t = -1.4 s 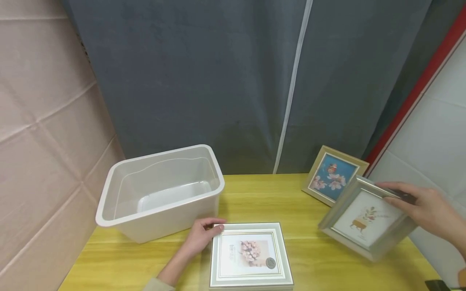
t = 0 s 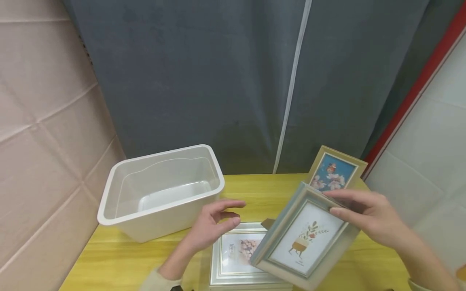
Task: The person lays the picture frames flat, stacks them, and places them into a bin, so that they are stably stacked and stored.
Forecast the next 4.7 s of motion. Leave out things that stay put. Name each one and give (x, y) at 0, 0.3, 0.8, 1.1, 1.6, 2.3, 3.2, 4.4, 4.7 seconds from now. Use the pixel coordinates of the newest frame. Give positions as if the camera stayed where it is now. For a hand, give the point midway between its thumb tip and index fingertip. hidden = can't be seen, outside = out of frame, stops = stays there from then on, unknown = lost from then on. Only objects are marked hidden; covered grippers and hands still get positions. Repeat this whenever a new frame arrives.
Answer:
silver frame with deer picture: hidden (295, 244) (283, 253) (279, 253) (274, 250) (276, 243) (280, 230) (256, 243) (251, 247)

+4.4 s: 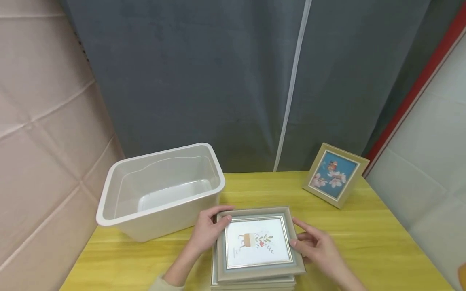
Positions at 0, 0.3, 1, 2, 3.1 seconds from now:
right hand: (293, 233) (288, 239) stops

